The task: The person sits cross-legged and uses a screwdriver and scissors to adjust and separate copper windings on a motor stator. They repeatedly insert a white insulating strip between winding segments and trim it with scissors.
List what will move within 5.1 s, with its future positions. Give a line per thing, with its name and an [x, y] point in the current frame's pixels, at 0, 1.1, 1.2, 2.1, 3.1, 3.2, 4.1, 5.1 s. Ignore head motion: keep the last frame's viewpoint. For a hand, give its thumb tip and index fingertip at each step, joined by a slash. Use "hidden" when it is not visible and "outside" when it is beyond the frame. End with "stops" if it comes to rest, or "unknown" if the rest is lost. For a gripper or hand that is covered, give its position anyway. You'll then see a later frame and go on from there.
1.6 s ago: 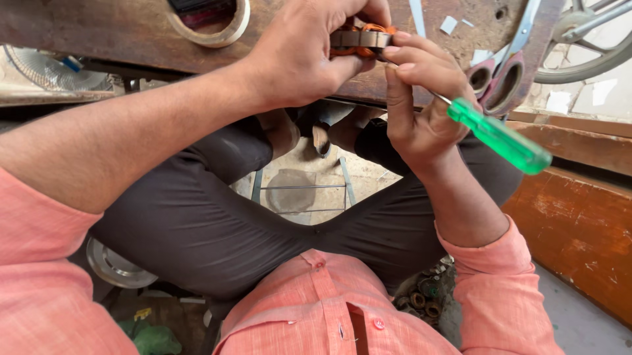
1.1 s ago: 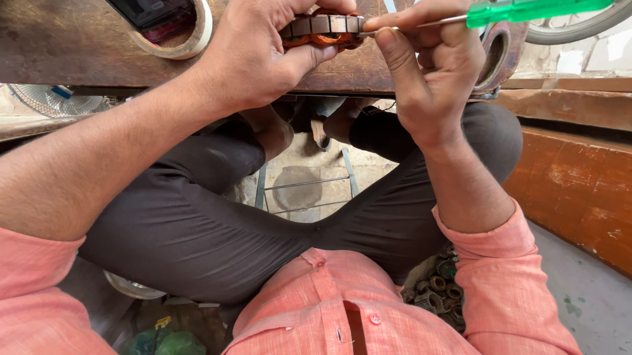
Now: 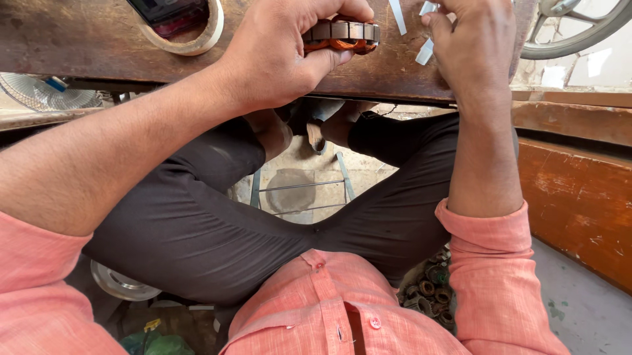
motor stator with copper windings: [339, 35] [339, 43] [340, 41] [339, 43] [354, 47] [360, 41] [361, 70] [358, 65]
small white insulating strip: [428, 9] [379, 55] [383, 54] [361, 58] [334, 76] [341, 70] [378, 79] [395, 77]
left hand: [344, 51]/[360, 19] [343, 58]/[357, 29] [342, 58]/[357, 27] [348, 62]/[336, 61] [366, 65]/[356, 67] [364, 58]/[355, 56] [359, 94]/[345, 59] [358, 93]/[364, 65]
right hand: [429, 15]/[437, 17] [383, 60]/[390, 58] [378, 60]/[385, 58] [367, 63]/[370, 60] [376, 63]/[372, 61] [378, 59]/[376, 59] [371, 78]/[382, 39] [359, 81]/[372, 47]

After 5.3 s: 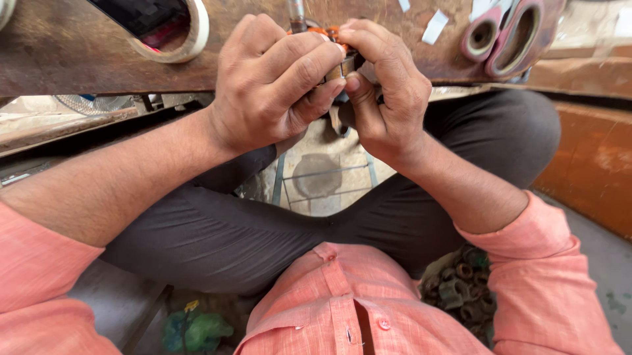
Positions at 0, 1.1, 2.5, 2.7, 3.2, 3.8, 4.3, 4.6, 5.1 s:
motor stator with copper windings: [331, 54] [332, 56] [316, 37] [317, 39] [316, 36] [317, 31] [313, 24] [328, 22] [326, 25]
green-handled screwdriver: hidden hidden [499, 37] [487, 42] [477, 52] [480, 47] [525, 45] [498, 23] [482, 13]
left hand: [337, 81]/[343, 49] [341, 87]/[322, 45] [326, 68]/outside [320, 60]/[330, 14] [325, 56]/[333, 19] [326, 58]/[322, 9] [333, 47]/[321, 10] [339, 38]/[333, 7] [346, 50]/[336, 10]
right hand: [345, 69]/[350, 30] outside [404, 47]/[428, 37] [392, 42]/[415, 33] [380, 49]/[402, 37] [388, 38]/[410, 25] [425, 31]/[448, 17] [384, 33]/[418, 10] [366, 29]/[398, 13]

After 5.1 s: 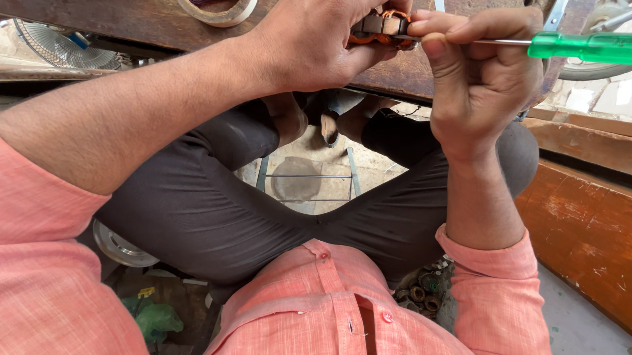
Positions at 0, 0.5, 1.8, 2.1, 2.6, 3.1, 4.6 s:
green-handled screwdriver: [539, 44] [550, 79] hidden hidden hidden hidden hidden
small white insulating strip: [467, 48] [467, 48] [467, 48] [462, 58] [463, 50] [439, 50] [406, 45]
left hand: [390, 55]/[392, 15] [370, 56]/[373, 32] [377, 47]/[402, 17] [379, 51]/[404, 22] [374, 50]/[398, 18] [375, 49]/[401, 19] [378, 49]/[382, 24]
right hand: [428, 36]/[461, 29] [451, 52]/[475, 50] unknown

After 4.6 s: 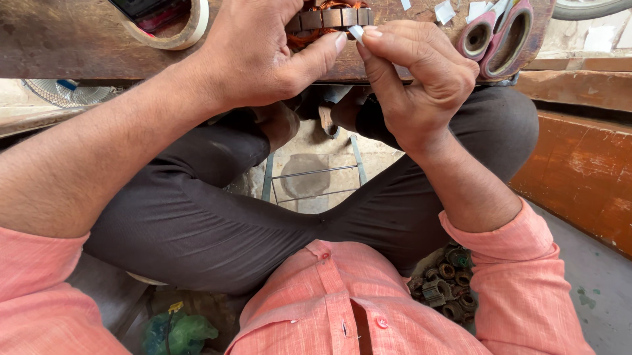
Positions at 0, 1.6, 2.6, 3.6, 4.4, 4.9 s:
motor stator with copper windings: [329, 20] [344, 18] [342, 23] [335, 56] [345, 44] [328, 5]
small white insulating strip: [355, 33] [300, 48] [326, 44] [373, 44] [330, 46] hidden
left hand: [336, 39]/[335, 12] [361, 36]/[350, 41] [358, 68]/[355, 16] [340, 82]/[325, 50] [342, 76]/[346, 35] [323, 25]/outside
right hand: [363, 43]/[370, 35] [370, 32]/[367, 28] [383, 33]/[382, 22] [352, 67]/[359, 25] [361, 55]/[363, 3] outside

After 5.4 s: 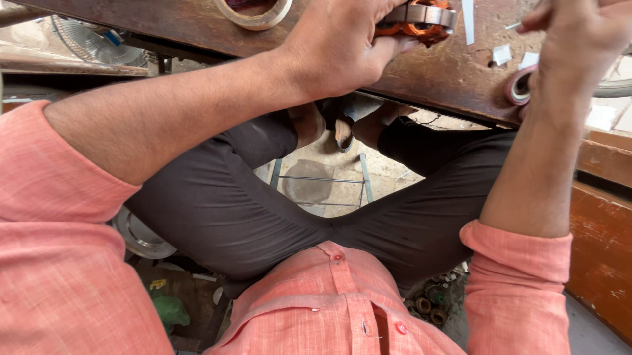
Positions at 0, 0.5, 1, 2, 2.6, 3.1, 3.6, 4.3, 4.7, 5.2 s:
motor stator with copper windings: [415, 20] [416, 24] [420, 27] [424, 29] [413, 28] [427, 18] [424, 23] [411, 27] [412, 25] [417, 31]
green-handled screwdriver: hidden [608, 37] [565, 71] [575, 72] [540, 74] hidden hidden [530, 52] stops
small white insulating strip: [502, 54] [502, 54] [502, 54] [502, 54] [502, 54] [502, 54] [502, 54] [496, 50] [488, 29] [454, 53]
left hand: [399, 41]/[411, 10] [411, 54]/[402, 27] [427, 48]/[418, 35] [404, 50]/[424, 27] [397, 50]/[413, 33] [405, 35]/[419, 19] [403, 46]/[424, 24] [416, 49]/[438, 23] [420, 48]/[446, 16] [398, 56]/[407, 33]
right hand: outside [497, 37]/outside [475, 38]/[512, 38] [500, 54]/[532, 44] [477, 51]/[480, 50] [480, 52]/[500, 55] unknown

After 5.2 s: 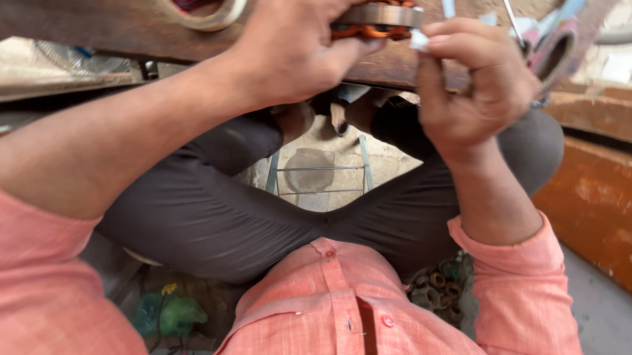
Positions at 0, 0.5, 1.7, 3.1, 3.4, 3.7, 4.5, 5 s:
motor stator with copper windings: [377, 19] [373, 21] [363, 33] hidden [269, 18] [269, 18] [269, 18] hidden
pink-handled scissors: [551, 39] [551, 39] [551, 39] [551, 39] [551, 39] [526, 46] [441, 84] [398, 61]
small white insulating strip: [419, 40] [450, 38] [358, 50] [388, 42] [366, 60] [339, 82] [336, 54] [360, 43]
left hand: [366, 45]/[374, 17] [368, 48]/[375, 32] [379, 48]/[372, 46] unknown
right hand: [425, 41]/[441, 40] [406, 44]/[418, 46] [404, 56]/[395, 39] [463, 7]/outside [497, 37]/[498, 1] [532, 58]/[586, 4] [433, 114]/[499, 33] [347, 133]/[421, 35]

